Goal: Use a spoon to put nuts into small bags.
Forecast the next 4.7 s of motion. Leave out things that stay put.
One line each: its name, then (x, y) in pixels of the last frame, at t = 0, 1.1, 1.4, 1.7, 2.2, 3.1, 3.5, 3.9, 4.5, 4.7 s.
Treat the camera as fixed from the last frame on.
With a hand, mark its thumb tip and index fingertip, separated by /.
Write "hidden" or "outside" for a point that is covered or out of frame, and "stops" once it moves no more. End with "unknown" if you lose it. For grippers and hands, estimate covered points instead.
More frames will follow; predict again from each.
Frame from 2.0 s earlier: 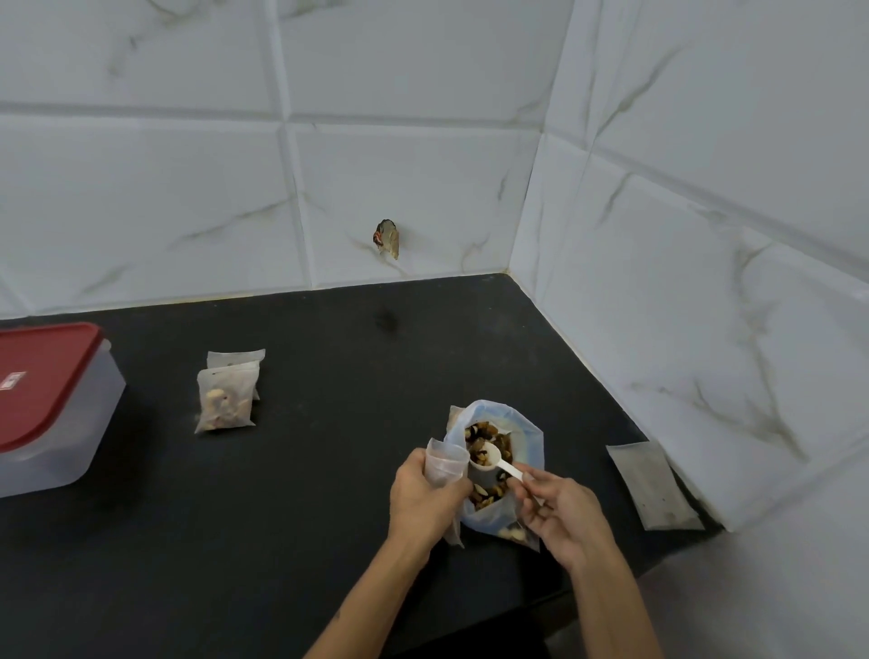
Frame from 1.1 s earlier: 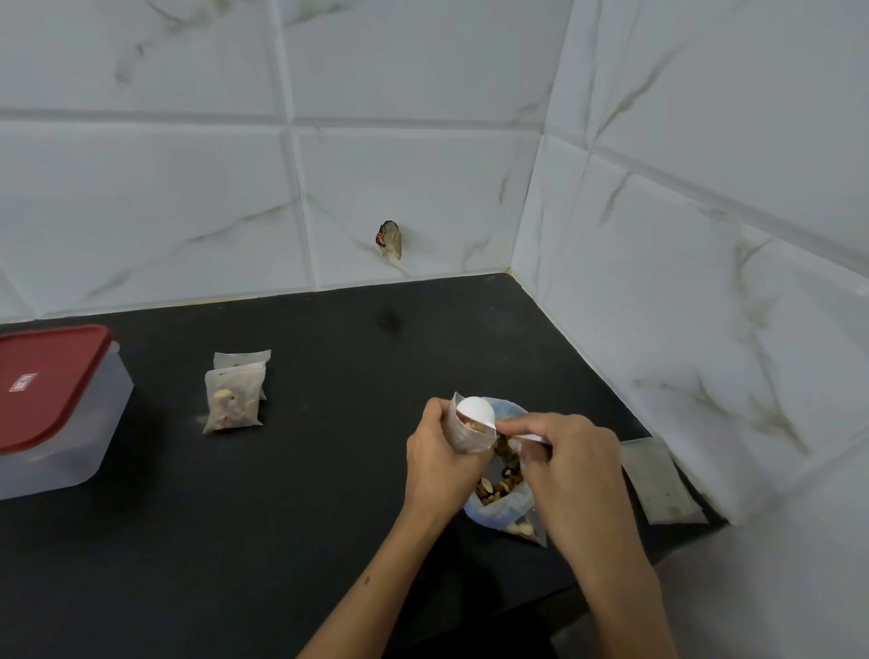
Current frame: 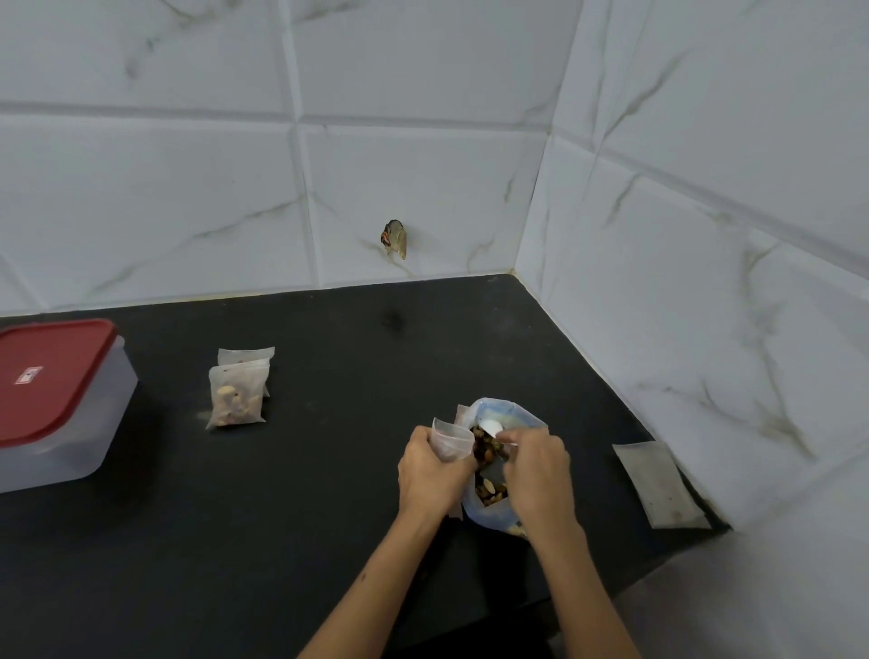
white plastic measuring spoon: (500, 435) (504, 475) (501, 465) (496, 459) (501, 450) (495, 460) (501, 456) (528, 450) (512, 437) (506, 431)
small translucent zip bag: (452, 446) (446, 457) (455, 455) (444, 460) (447, 454) (446, 453) (434, 454) (449, 444) (479, 442) (479, 439)
left hand: (477, 453)/(451, 441) (467, 475)/(461, 455) (472, 472)/(467, 450) (463, 474)/(456, 456) (469, 468)/(463, 449) (470, 467)/(468, 454) (452, 476)/(459, 456) (470, 454)/(447, 434) (501, 446)/(473, 425) (502, 445)/(473, 420)
right hand: (509, 453)/(498, 430) (524, 468)/(509, 461) (524, 478)/(513, 463) (517, 478)/(508, 465) (505, 453)/(498, 434) (515, 475)/(502, 460) (521, 477)/(508, 461) (557, 470)/(538, 453) (526, 439)/(511, 413) (522, 450)/(501, 425)

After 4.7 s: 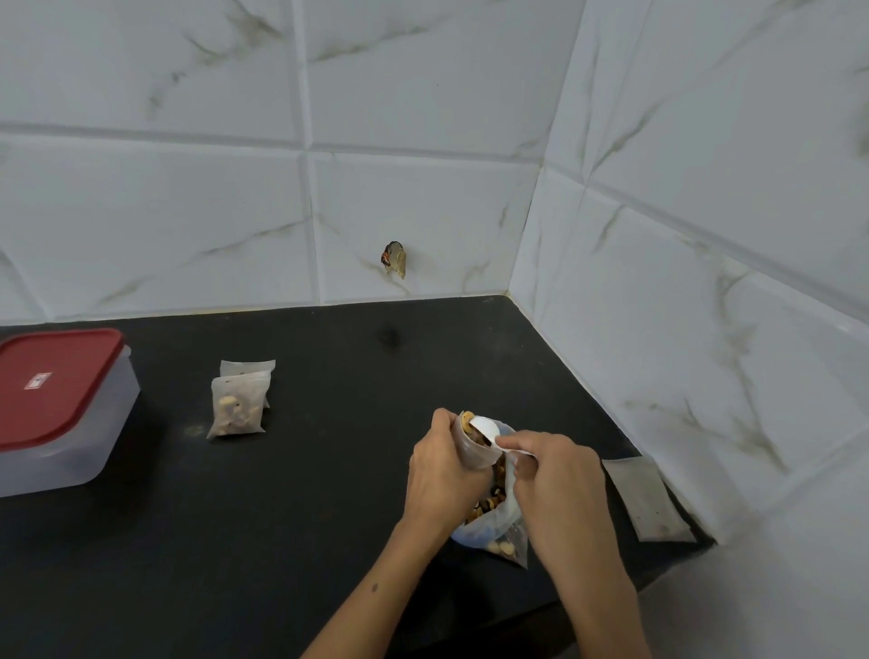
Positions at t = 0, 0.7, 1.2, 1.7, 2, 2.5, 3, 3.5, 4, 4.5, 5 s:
white plastic measuring spoon: (500, 440) (492, 451) (494, 471) (497, 481) stops
small translucent zip bag: (474, 450) (475, 451) (440, 430) (356, 421) (286, 400) (252, 379) (240, 390) (244, 403) (226, 395) stops
left hand: (496, 455)/(468, 431) (506, 454)/(478, 432) (473, 441)/(443, 409) (318, 345)/(366, 394) (223, 323)/(294, 372) (215, 340)/(233, 350) (222, 350)/(236, 353) (229, 361)/(238, 365) (211, 353)/(214, 358) (212, 355)/(226, 360) (210, 352)/(216, 358)
right hand: (514, 458)/(495, 434) (510, 455)/(490, 435) (503, 474)/(505, 462) (399, 388)/(411, 380) (296, 384)/(294, 382) (284, 340)/(269, 348) (235, 358)/(237, 357) (237, 365)/(236, 367) (217, 360)/(218, 362) (225, 358)/(221, 365) (240, 358)/(229, 363)

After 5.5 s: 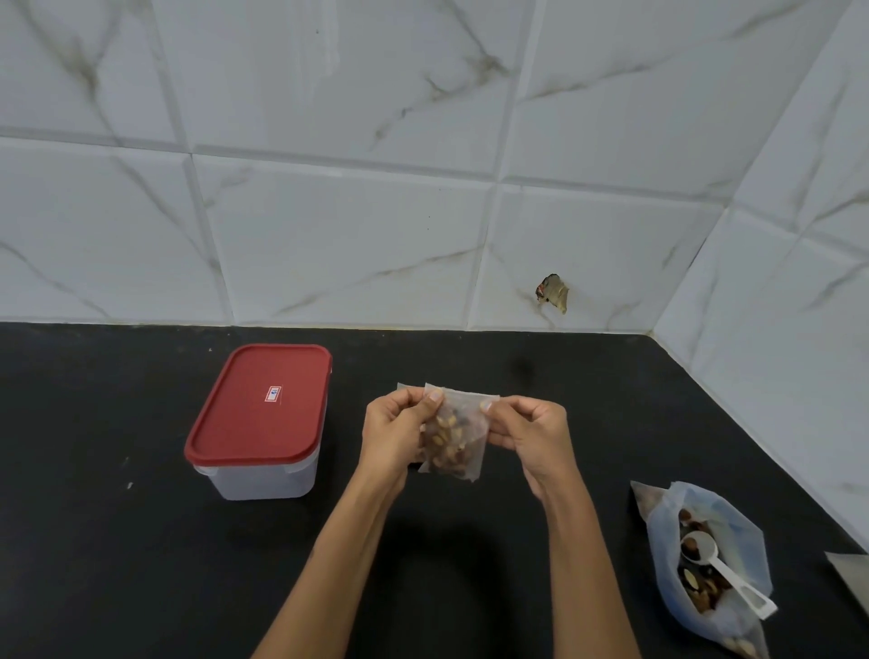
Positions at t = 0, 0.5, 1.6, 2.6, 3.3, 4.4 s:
small translucent zip bag: (455, 433) (425, 468) stops
small translucent zip bag: (853, 579) (853, 579) (853, 579) outside outside (551, 461)
left hand: (437, 395)/(446, 405) (399, 426)/(414, 438) (620, 445)/(628, 444) outside outside (611, 486)/(575, 422)
right hand: (484, 406)/(478, 410) (456, 441)/(440, 448) (689, 455)/(688, 439) outside outside (593, 472)/(603, 464)

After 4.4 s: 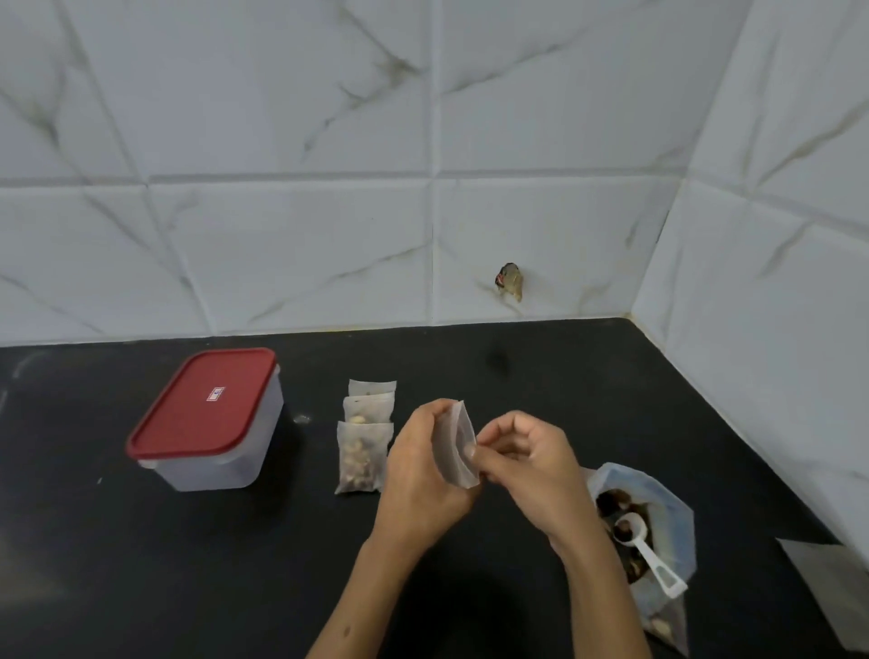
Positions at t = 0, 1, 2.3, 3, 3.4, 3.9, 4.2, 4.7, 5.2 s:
white plastic measuring spoon: (646, 552) hidden (640, 564) (637, 583) (640, 591) (647, 553) (631, 535) (618, 542) (646, 542)
small translucent zip bag: (456, 444) (533, 495) (576, 530) (577, 542) (577, 546) (574, 547) (569, 548) stops
left hand: (493, 464)/(459, 404) (560, 512)/(539, 469) (598, 549)/(572, 522) (600, 563)/(579, 540) (600, 569)/(579, 543) (601, 564)/(575, 539) (602, 566)/(573, 542) (598, 571)/(579, 543) (594, 564)/(578, 534)
right hand: (465, 451)/(474, 443) (523, 502)/(512, 486) (679, 570)/(643, 551) (661, 598)/(653, 589) (646, 624)/(679, 591) (672, 578)/(659, 546) (639, 551)/(640, 517) (631, 559)/(622, 531) (651, 556)/(648, 530)

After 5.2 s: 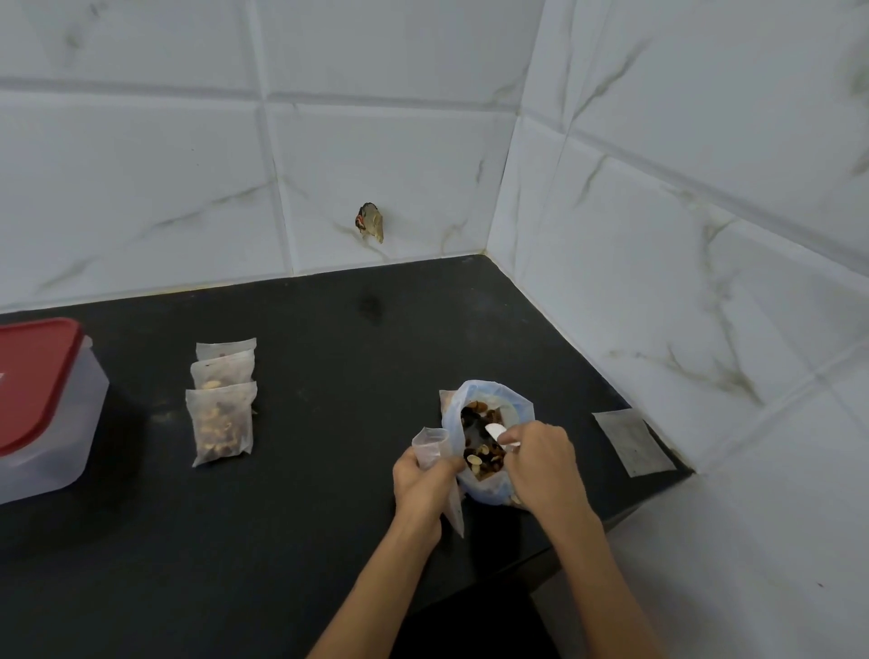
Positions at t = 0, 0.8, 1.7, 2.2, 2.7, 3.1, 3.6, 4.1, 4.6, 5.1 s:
white plastic measuring spoon: (501, 436) (503, 454) (499, 435) (495, 406) (473, 399) (497, 430) (490, 481) (492, 458) (550, 411) (539, 408)
small translucent zip bag: (433, 455) (448, 445) (448, 437) (458, 419) (444, 414) (432, 424) (444, 443) (441, 440) stops
left hand: (461, 465)/(447, 443) (473, 460)/(472, 439) (476, 454)/(453, 434) (485, 422)/(454, 400) (472, 419)/(445, 399) (455, 434)/(432, 417) (465, 454)/(444, 443) (467, 447)/(444, 438) (461, 452)/(436, 439) (467, 455)/(444, 436)
right hand: (504, 445)/(502, 426) (519, 460)/(510, 448) (519, 457)/(506, 441) (526, 416)/(503, 399) (503, 412)/(477, 392) (529, 430)/(501, 422) (494, 480)/(496, 453) (490, 469)/(489, 445) (557, 437)/(557, 411) (510, 441)/(542, 406)

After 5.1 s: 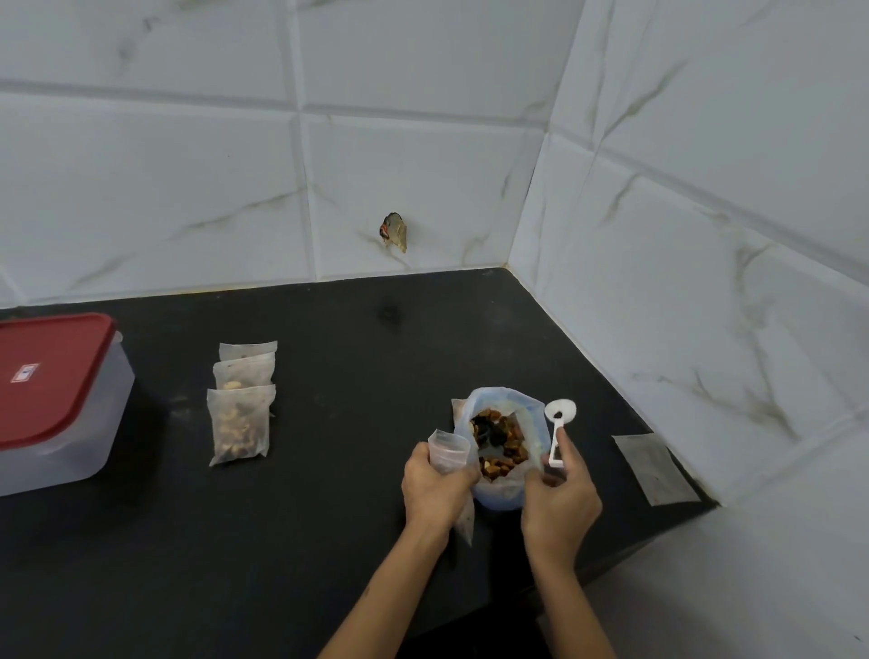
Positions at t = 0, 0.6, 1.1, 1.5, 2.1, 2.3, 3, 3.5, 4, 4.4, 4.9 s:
white plastic measuring spoon: (558, 428) (559, 422) (506, 441) (508, 457) (495, 452) (506, 468) (528, 455) (532, 424) (507, 425) (534, 411) (507, 440)
small translucent zip bag: (451, 458) (456, 449) (436, 447) (441, 460) (446, 459) (450, 455) (465, 444) (491, 426) (486, 428) (472, 429) (438, 453)
large bluish plastic bag of nuts: (502, 447) (497, 442) (488, 444) (489, 452) (492, 454) (505, 457) (523, 463) stops
left hand: (482, 472)/(459, 450) (476, 458)/(455, 446) (469, 455)/(439, 444) (478, 473)/(456, 449) (480, 476)/(466, 453) (489, 474)/(472, 454) (492, 452)/(463, 436) (512, 429)/(485, 414) (524, 444)/(487, 416) (496, 427)/(473, 414) (458, 457)/(439, 446)
right hand: (528, 460)/(561, 426) (535, 448)/(567, 417) (511, 465)/(515, 433) (521, 437)/(515, 442) (507, 441)/(508, 450) (520, 465)/(510, 461) (544, 474)/(533, 459) (556, 439)/(536, 417) (519, 455)/(528, 425) (552, 425)/(538, 402) (511, 450)/(511, 423)

